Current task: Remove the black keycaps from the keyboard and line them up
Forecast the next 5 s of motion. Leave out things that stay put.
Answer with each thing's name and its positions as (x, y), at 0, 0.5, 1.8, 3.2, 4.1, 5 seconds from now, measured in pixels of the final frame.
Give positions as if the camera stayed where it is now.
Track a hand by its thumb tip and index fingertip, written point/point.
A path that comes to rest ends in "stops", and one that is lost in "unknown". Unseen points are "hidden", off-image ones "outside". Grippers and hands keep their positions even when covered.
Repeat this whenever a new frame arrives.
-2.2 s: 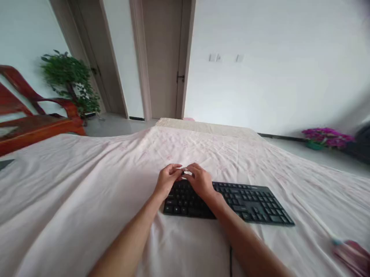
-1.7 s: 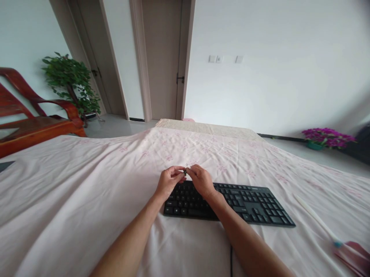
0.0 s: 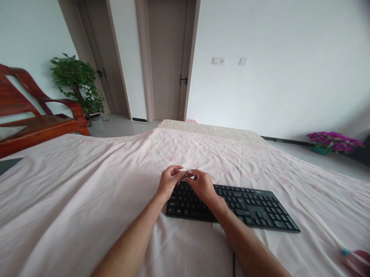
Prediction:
wire keycap puller: (190, 173) (190, 175) hidden hidden hidden (262, 193)
left hand: (185, 171)/(183, 169) (186, 174)/(184, 169) (164, 169)/(164, 167) (156, 163)/(159, 167) (160, 166)/(162, 167) (160, 167)/(162, 167)
right hand: (186, 177)/(185, 176) (185, 178)/(184, 175) (182, 175)/(182, 173) (273, 191)/(270, 190) (266, 191)/(267, 189) (262, 193)/(261, 187)

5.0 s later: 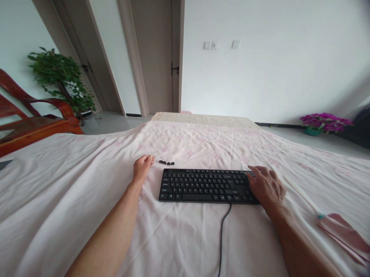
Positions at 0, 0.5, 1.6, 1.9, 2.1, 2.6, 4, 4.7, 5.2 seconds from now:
wire keycap puller: (250, 173) (246, 172) hidden hidden hidden (250, 171) hidden (180, 163) (180, 163)
left hand: (152, 157)/(155, 157) (153, 157)/(155, 158) (154, 160)/(153, 157) (153, 157)/(154, 157) (154, 158)/(154, 158) (174, 168)/(173, 167) (147, 157)/(150, 155) (145, 154)/(148, 152) (145, 154)/(148, 152)
right hand: (250, 173)/(249, 167) (248, 173)/(245, 170) (248, 173)/(245, 170) (248, 173)/(245, 170) (247, 173)/(245, 170) (253, 173)/(251, 169) (189, 158)/(189, 160) (161, 160)/(161, 161) (163, 158)/(162, 158)

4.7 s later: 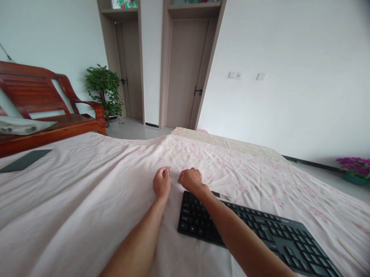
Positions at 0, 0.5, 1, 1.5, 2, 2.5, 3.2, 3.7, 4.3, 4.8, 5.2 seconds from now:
black keycap: (181, 179) (181, 178) (186, 167) stops
black keycap: (182, 183) (182, 183) (182, 183) (182, 183) (182, 183) (182, 183) (183, 181) (191, 170) stops
black keycap: (188, 185) (188, 185) (188, 185) (188, 185) (188, 185) (188, 185) (188, 185) (188, 185) (188, 185) (188, 185) (192, 174)
right hand: (182, 180)/(181, 181) (184, 179)/(182, 178) (188, 167)/(187, 167) (192, 168)/(189, 166) (190, 168)/(187, 164) (188, 169)/(186, 167) (187, 180)/(183, 181) (194, 170)/(191, 169) (194, 171)/(189, 169) (191, 181)/(190, 180) (194, 177)/(191, 176)

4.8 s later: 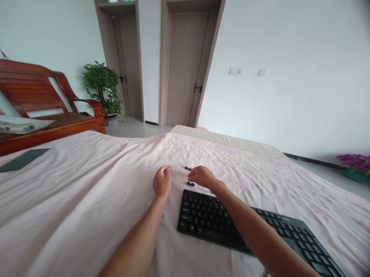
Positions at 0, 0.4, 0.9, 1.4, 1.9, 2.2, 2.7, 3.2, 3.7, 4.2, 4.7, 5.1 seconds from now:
wire keycap puller: (205, 189) (205, 189) (205, 189) (205, 189) (205, 189) (205, 189) (205, 189) (205, 189) (226, 195) (255, 199) hidden hidden
black keycap: (188, 183) (191, 172) stops
black keycap: (193, 185) (193, 185) (193, 185) (193, 185) (195, 179) (199, 173) stops
left hand: (168, 169)/(171, 167) (168, 169)/(171, 167) (168, 169)/(171, 167) (169, 170)/(171, 168) (168, 170)/(171, 168) (168, 169)/(171, 168) (169, 170)/(171, 168) (168, 170)/(171, 168) (170, 170)/(172, 168) (172, 171)/(174, 169) (201, 184)/(206, 184) (207, 193)/(212, 193)
right hand: (191, 179)/(190, 178) (194, 176)/(191, 174) (197, 170)/(193, 165) (197, 175)/(195, 173) (198, 181)/(193, 178) (203, 175)/(197, 171) (201, 173)/(197, 172) (201, 171)/(197, 166) (215, 192)/(210, 185) (225, 186)/(221, 187) (228, 191)/(226, 182) (234, 182)/(230, 181)

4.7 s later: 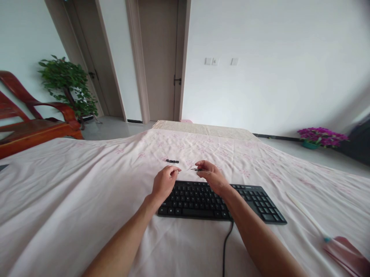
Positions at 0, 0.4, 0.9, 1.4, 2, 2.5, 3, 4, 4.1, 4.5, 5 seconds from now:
wire keycap puller: (199, 169) (202, 172) (197, 175) (193, 172) (195, 173) (195, 167) hidden hidden hidden (189, 157) (207, 173)
black keycap: hidden hidden hidden hidden hidden (186, 179) (184, 176) (180, 162) stops
left hand: (176, 171)/(181, 171) (182, 179)/(186, 178) (189, 186)/(191, 180) (189, 183)/(189, 182) (190, 184)/(194, 180) (186, 182)/(187, 169) (182, 180)/(180, 166) (180, 179)/(183, 178) (180, 180)/(183, 178) (181, 180)/(183, 179) (186, 182)/(190, 179)
right hand: (198, 173)/(197, 166) (202, 165)/(200, 165) (197, 170)/(192, 165) (191, 178)/(186, 179) (196, 173)/(192, 178) (198, 169)/(192, 169) (187, 175)/(186, 176) (183, 162)/(183, 162) (183, 162)/(183, 161) (192, 151)/(189, 160) (206, 166)/(204, 169)

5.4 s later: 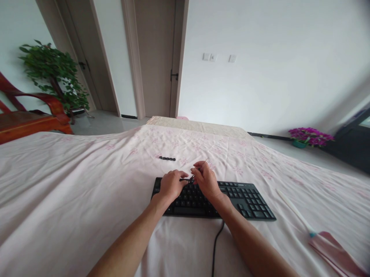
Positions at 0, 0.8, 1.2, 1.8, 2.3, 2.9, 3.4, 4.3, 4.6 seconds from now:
wire keycap puller: (195, 175) (193, 170) (197, 172) (203, 173) hidden hidden hidden (209, 163) (207, 173)
black keycap: hidden hidden hidden (189, 179) (187, 176) (180, 159) stops
left hand: (187, 182)/(188, 176) (189, 180)/(187, 179) (189, 178)/(188, 182) (188, 181)/(190, 174) (186, 178)/(187, 168) (181, 177)/(183, 175) (181, 177)/(183, 175) (182, 179)/(184, 176) (186, 181)/(190, 177)
right hand: (194, 169)/(195, 167) (187, 173)/(188, 173) (187, 176)/(189, 176) (198, 173)/(195, 175) (191, 173)/(191, 175) (183, 160)/(182, 159) (180, 160)/(180, 159) (207, 153)/(201, 161) (203, 169)/(204, 169)

